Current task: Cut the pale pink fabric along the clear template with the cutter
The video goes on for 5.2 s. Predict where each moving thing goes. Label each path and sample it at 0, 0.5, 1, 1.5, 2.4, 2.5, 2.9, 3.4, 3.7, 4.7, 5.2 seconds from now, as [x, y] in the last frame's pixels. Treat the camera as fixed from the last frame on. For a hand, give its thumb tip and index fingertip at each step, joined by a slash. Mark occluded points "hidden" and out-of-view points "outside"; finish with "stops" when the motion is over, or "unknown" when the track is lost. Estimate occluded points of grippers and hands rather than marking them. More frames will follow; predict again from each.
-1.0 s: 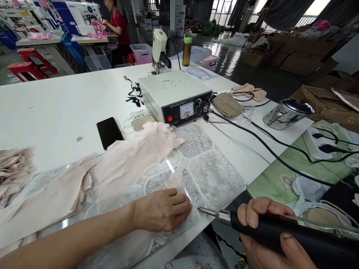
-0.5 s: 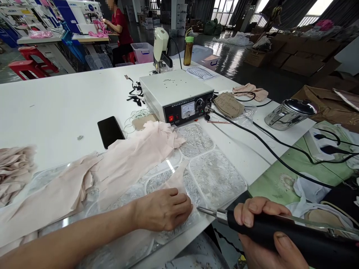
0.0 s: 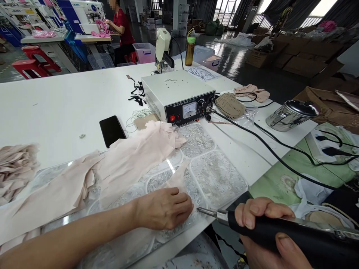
black handheld cutter with metal tip: [284, 233] [280, 233] [283, 234] [296, 240] [283, 230] [282, 229] [276, 225] [271, 221] [269, 220] [268, 220] [272, 219]
pale pink fabric piece: [148, 224] [148, 224] [148, 222] [152, 217] [149, 222] stops
left hand: [188, 211]/[192, 207] [188, 211]/[191, 207] [187, 210]/[191, 207] [187, 210]/[193, 205] [180, 209]/[190, 202] stops
right hand: [282, 230]/[270, 219] [277, 232]/[266, 223] [277, 231]/[266, 222] [282, 232]/[269, 222] [275, 224]/[263, 216] unknown

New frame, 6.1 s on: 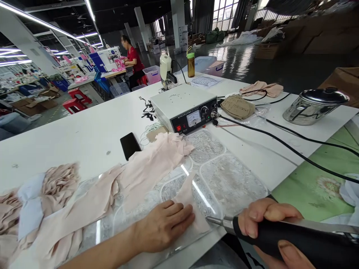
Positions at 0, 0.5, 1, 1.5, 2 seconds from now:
black handheld cutter with metal tip: [289, 239] [298, 243] [281, 231] [267, 217] [265, 215]
pale pink fabric piece: [160, 244] [163, 230] stops
left hand: [184, 225]/[196, 217] [181, 216]/[193, 209] stops
right hand: [283, 230]/[274, 224] [267, 232]/[258, 218] [263, 224]/[256, 213] [245, 209]/[240, 200] [242, 209]/[238, 203]

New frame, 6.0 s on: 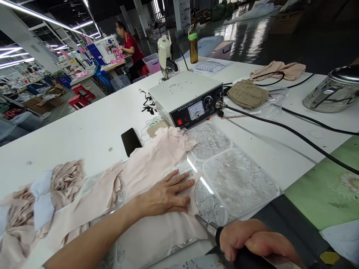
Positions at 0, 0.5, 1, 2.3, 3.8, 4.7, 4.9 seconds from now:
black handheld cutter with metal tip: hidden hidden hidden [275, 213] [267, 197] [262, 195] [262, 196]
left hand: [186, 212]/[185, 201] [194, 206]/[188, 204] [193, 209]/[185, 202] [195, 210]/[185, 203] [194, 213]/[190, 194] stops

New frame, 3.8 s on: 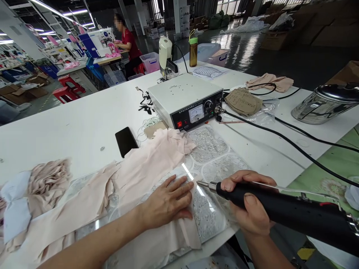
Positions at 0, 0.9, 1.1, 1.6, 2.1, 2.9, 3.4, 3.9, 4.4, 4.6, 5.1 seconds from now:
black handheld cutter with metal tip: [272, 205] [268, 203] [269, 204] [280, 222] [277, 221] [277, 222] [275, 220] [276, 220] [271, 219] [272, 219] [274, 220]
left hand: [193, 219]/[189, 199] [193, 218]/[189, 200] [193, 218]/[190, 199] [191, 218]/[190, 198] [192, 218]/[192, 198] [186, 221]/[188, 206] [185, 221]/[187, 206] [184, 220]/[187, 207] [187, 218]/[185, 208] stops
right hand: [245, 191]/[248, 182] [248, 193]/[245, 185] [245, 193]/[243, 188] [264, 215]/[256, 203] [258, 212]/[250, 201] [258, 211]/[251, 202] [258, 211]/[251, 201] [258, 212]/[251, 201] [257, 213]/[249, 201] [255, 212]/[248, 200] [259, 213]/[250, 202]

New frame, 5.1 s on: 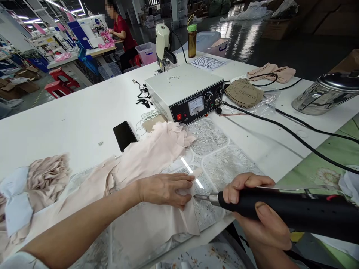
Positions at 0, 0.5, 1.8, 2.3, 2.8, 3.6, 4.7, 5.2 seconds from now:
black handheld cutter with metal tip: [275, 205] [265, 204] [254, 201] [253, 197] [257, 198] [294, 217] [281, 246] [281, 246]
pale pink fabric piece: [155, 220] [155, 221] [155, 220] [156, 221] [156, 220] [157, 227] [163, 216] [157, 218]
left hand: [186, 207]/[187, 198] [186, 208]/[186, 199] [186, 208]/[186, 198] [185, 208]/[185, 200] [185, 208]/[186, 200] [172, 198]/[175, 190] [166, 201]/[168, 199] [142, 225]/[149, 207]
right hand: [259, 200]/[251, 189] [252, 198]/[245, 188] [244, 195]/[241, 189] [245, 190]/[242, 185] [244, 189]/[243, 182] [283, 200]/[282, 188] unknown

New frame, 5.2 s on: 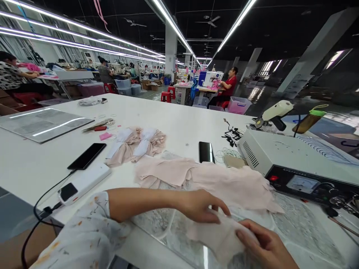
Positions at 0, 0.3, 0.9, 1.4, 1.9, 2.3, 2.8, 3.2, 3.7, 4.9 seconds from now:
pale pink fabric piece: [219, 233] [177, 183] [161, 166] stops
pale pink fabric piece: hidden hidden [220, 185] [196, 215] [192, 226] [194, 224] [196, 227] [196, 221] [196, 223] [192, 226]
left hand: [217, 224]/[227, 217] [171, 169]/[170, 174] [207, 199]/[207, 202] [174, 217]/[171, 226] [226, 232]/[237, 231] [221, 227]/[236, 227] [222, 226]/[232, 231] [240, 250]/[253, 257] [234, 249]/[248, 252] [238, 261]/[247, 261]
right hand: [235, 230]/[234, 238] [197, 175]/[197, 180] [239, 208]/[235, 201] [238, 246]/[232, 231] [256, 254]/[251, 248] [265, 251]/[258, 239] [272, 257]/outside outside outside outside

